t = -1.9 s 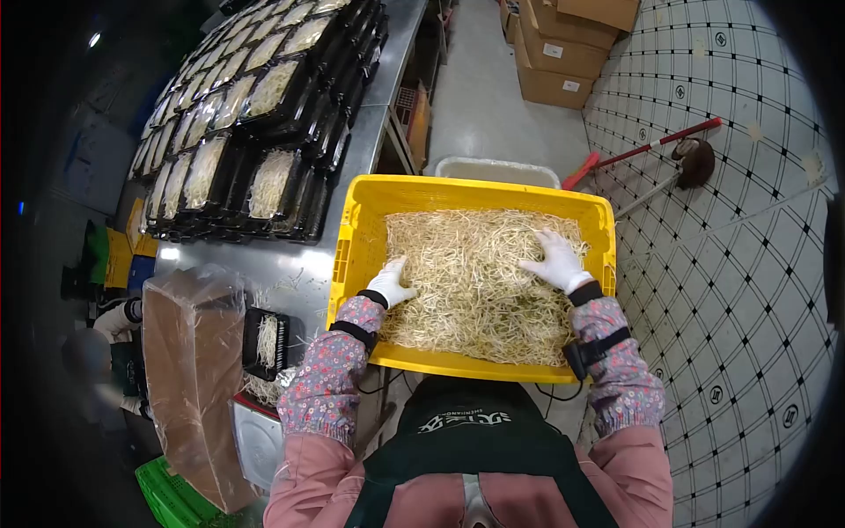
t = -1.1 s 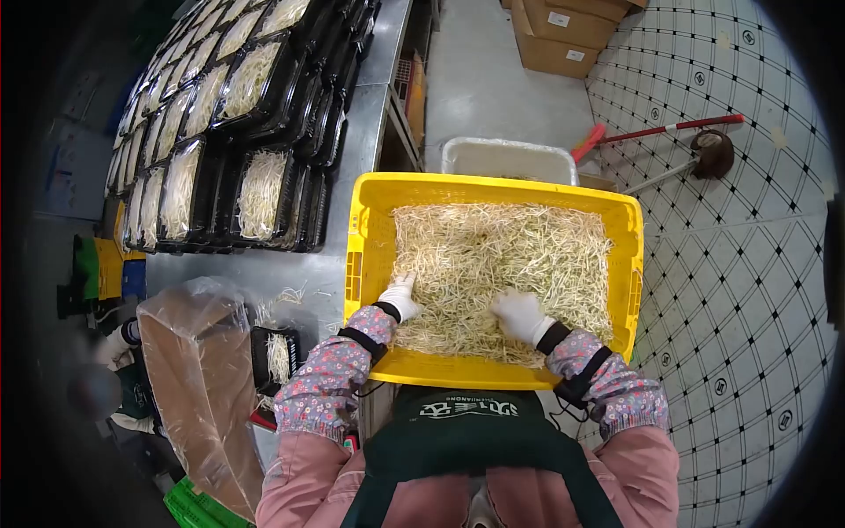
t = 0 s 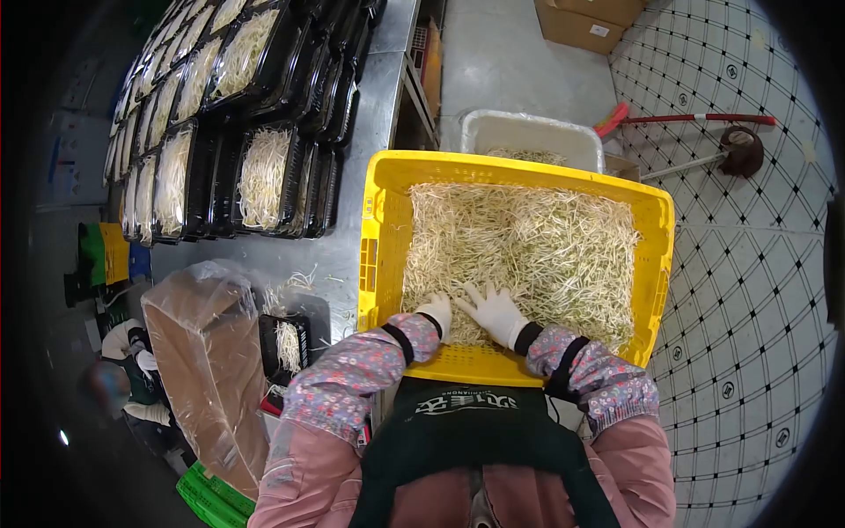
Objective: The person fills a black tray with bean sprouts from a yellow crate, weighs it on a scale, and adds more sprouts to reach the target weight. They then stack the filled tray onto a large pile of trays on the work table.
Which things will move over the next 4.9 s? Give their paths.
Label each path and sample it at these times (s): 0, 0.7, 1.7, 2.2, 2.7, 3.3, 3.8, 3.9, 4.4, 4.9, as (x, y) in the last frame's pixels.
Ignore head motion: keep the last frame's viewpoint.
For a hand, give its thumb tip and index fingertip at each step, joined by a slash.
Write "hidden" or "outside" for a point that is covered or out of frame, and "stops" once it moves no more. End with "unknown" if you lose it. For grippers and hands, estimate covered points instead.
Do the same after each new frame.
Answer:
black tray with bean sprouts: (285, 346) (285, 346) (278, 334) (413, 300) (295, 321) (296, 334) stops
left hand: (448, 341)/(435, 298) (449, 312)/(443, 296) (279, 372)/(258, 367) (363, 328)/(341, 297) (282, 362)/(260, 352) (280, 401)/(272, 391) (377, 309)/(380, 289) (372, 306)/(375, 286) (357, 325)/(359, 309) (437, 301)/(424, 258)
right hand: (482, 317)/(461, 297) (480, 289)/(483, 241) (505, 258)/(500, 226) (420, 349)/(378, 328) (507, 258)/(504, 231) (417, 289)/(422, 250) (429, 303)/(425, 260) (416, 302)/(418, 248) (414, 312)/(409, 297) (444, 271)/(449, 241)

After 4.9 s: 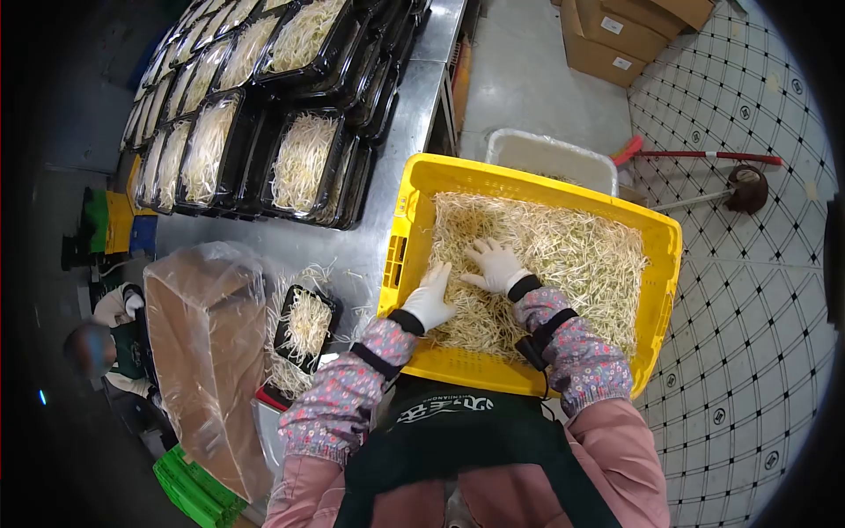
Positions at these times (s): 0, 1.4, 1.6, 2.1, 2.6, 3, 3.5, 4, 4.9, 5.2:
black tray with bean sprouts: (305, 325) (305, 325) (305, 325) (305, 325) (305, 325) (305, 325) (305, 325) (305, 321) (280, 443) (279, 456)
handful of bean sprouts: hidden hidden hidden hidden hidden hidden hidden (469, 295) (253, 454) (271, 463)
left hand: (454, 306)/(446, 263) (464, 338)/(478, 311) (455, 349)/(461, 323) (459, 338)/(464, 270) (453, 309)/(458, 300) (457, 342)/(467, 311) (270, 370)/(251, 364) (300, 356)/(294, 349) (284, 479)/(280, 472) (276, 473)/(266, 466)
right hand: (463, 278)/(470, 249) (487, 295)/(486, 263) (486, 274)/(490, 237) (488, 342)/(467, 297) (532, 268)/(530, 254) (497, 302)/(491, 276) (467, 351)/(452, 304) (463, 316)/(464, 281) (267, 467)/(241, 458) (290, 477)/(264, 476)

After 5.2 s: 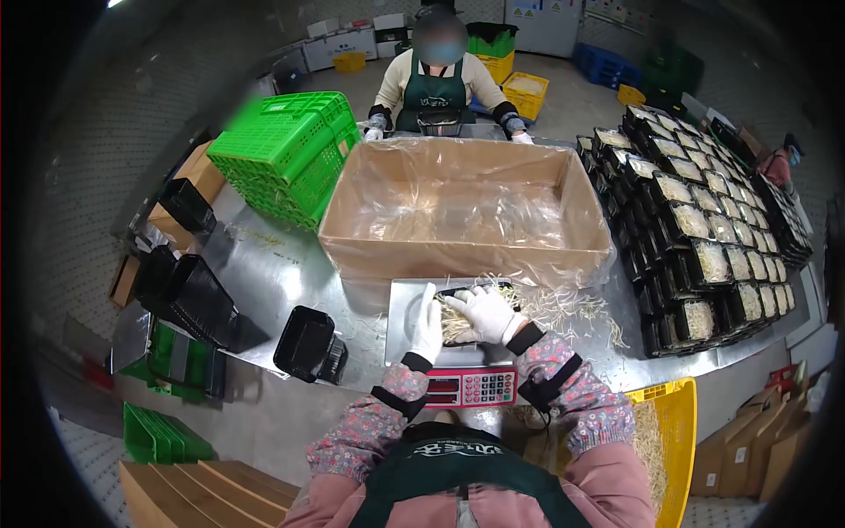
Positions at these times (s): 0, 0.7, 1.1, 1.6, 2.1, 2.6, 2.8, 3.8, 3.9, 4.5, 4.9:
left hand: (434, 305)/(430, 288) (454, 306)/(446, 280) (464, 305)/(448, 274) (469, 314)/(468, 295) (433, 298)/(429, 278) (480, 318)/(475, 288) (486, 319)/(476, 291) (475, 309)/(471, 280) (485, 313)/(485, 283) (482, 309)/(466, 276) (468, 318)/(462, 294)
right hand: (462, 333)/(453, 297) (523, 293)/(521, 254) (492, 328)/(480, 269) (516, 311)/(518, 304) (513, 282)/(509, 275) (487, 335)/(480, 289) (491, 330)/(481, 288) (505, 318)/(504, 275) (516, 317)/(512, 279) (519, 284)/(519, 279) (474, 317)/(478, 294)

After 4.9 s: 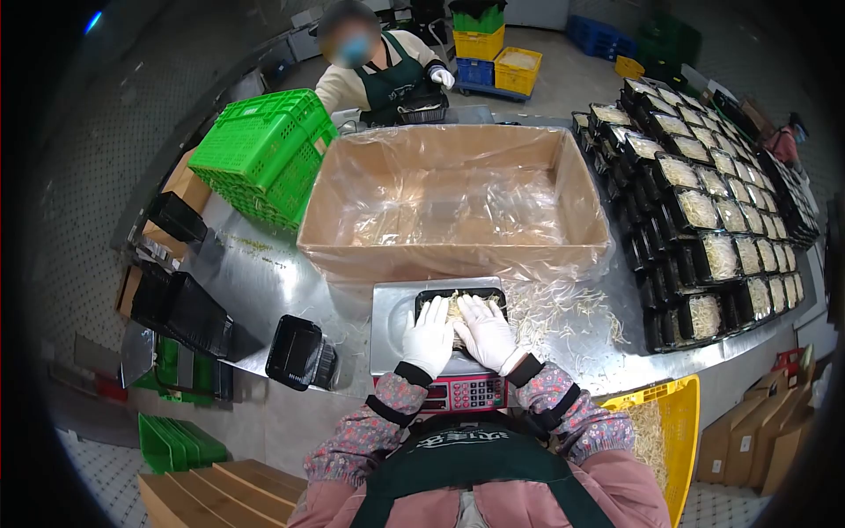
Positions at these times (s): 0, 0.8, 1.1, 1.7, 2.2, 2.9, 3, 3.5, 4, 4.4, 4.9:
black tray with bean sprouts: (459, 319) (393, 315) (419, 320) (452, 311) stops
clear plastic lid: hidden hidden hidden hidden (502, 219) (502, 219) (502, 219) (500, 217) (486, 231) (458, 222) (445, 227)
left hand: (451, 327)/(444, 301) (379, 321)/(371, 302) (406, 324)/(399, 303) (466, 324)/(463, 289) (463, 319)/(448, 282) (328, 387)/(319, 373) (333, 378)/(325, 365) (331, 410)/(322, 398) (332, 412)/(325, 401) (338, 421)/(332, 410) (336, 340)/(358, 323)
right hand: (455, 326)/(460, 301) (457, 379)/(447, 353) (474, 317)/(473, 288) (471, 334)/(472, 331) (515, 222)/(513, 212) (513, 216)/(514, 208) (507, 208)/(508, 204) (509, 224)/(506, 200) (488, 238)/(496, 222) (469, 216)/(472, 212) (454, 226)/(450, 220)

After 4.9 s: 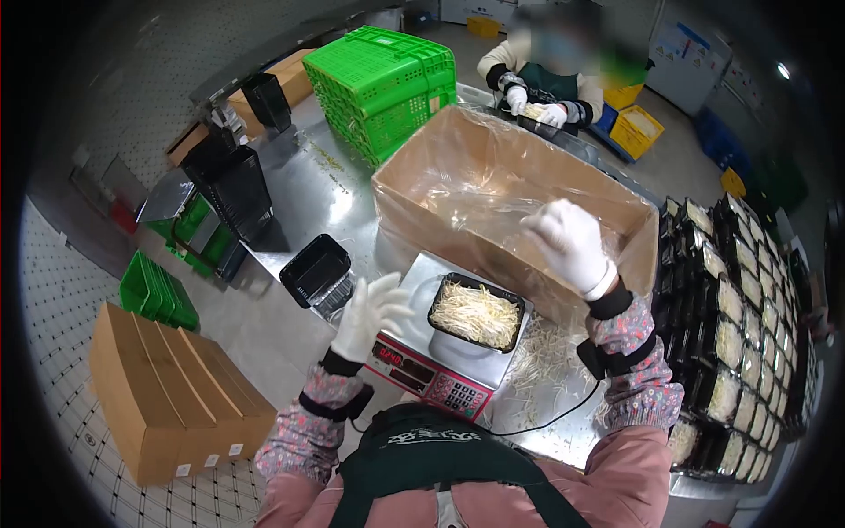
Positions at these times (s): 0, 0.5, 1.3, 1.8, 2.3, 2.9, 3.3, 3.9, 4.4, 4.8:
black tray with bean sprouts: (475, 313) (475, 313) (476, 318) (475, 313) (474, 308) (528, 363) (583, 430) (690, 443) stops
clear plastic lid: (510, 235) (488, 312) (477, 317) (476, 313) (478, 311) (529, 363) (577, 427) (691, 441) stops
left hand: (371, 279)/(397, 275) (448, 314)/(452, 289) (447, 288)/(449, 284) (435, 316)/(430, 315) (468, 330)/(476, 348) (427, 335)/(431, 295) (520, 375)/(539, 342) (542, 395)/(555, 383) (341, 276)/(326, 261) (321, 269)/(311, 270)
right hand: (531, 237)/(531, 229) (529, 327)/(535, 310) (518, 303)/(519, 307) (506, 344)/(512, 348) (453, 280)/(473, 269) (557, 369)/(556, 367) (604, 442)/(606, 436) (690, 459)/(687, 465) (642, 482)/(646, 480) (589, 470)/(596, 462)

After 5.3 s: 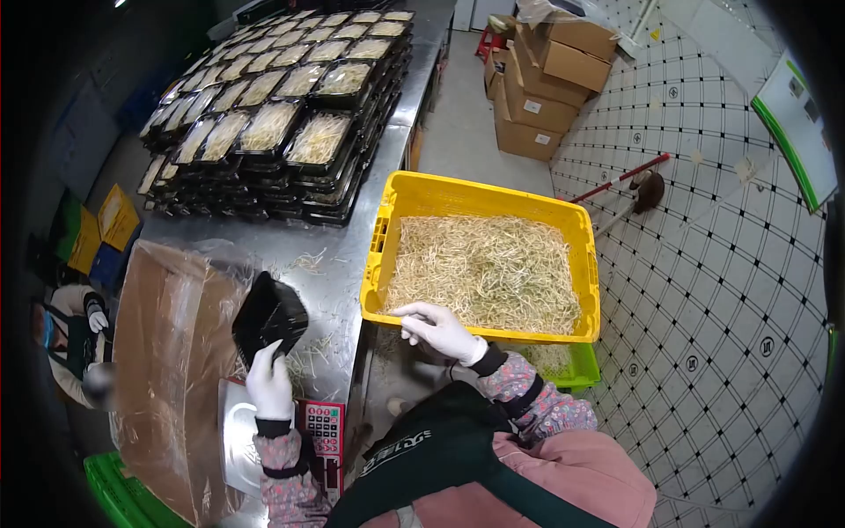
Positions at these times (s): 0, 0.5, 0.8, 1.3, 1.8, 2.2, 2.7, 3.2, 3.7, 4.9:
empty black tray: (269, 321) (287, 293) stops
left hand: (278, 358)/(274, 345) (374, 275)/(363, 243) (426, 300)/(425, 273) (435, 244)/(437, 225) (512, 256)/(494, 233) (511, 245)/(495, 229) (515, 254)/(503, 237) (508, 239)/(498, 231) (513, 241)/(498, 220) (511, 271)/(494, 252)
right hand: (409, 317)/(399, 311) (610, 256)/(606, 250) (568, 257)/(566, 245) (592, 262)/(603, 245) (529, 236)/(541, 225) (529, 228)/(536, 227) (520, 225)/(528, 229) (522, 232)/(530, 238) (513, 229)/(517, 240) (540, 260)/(524, 239)

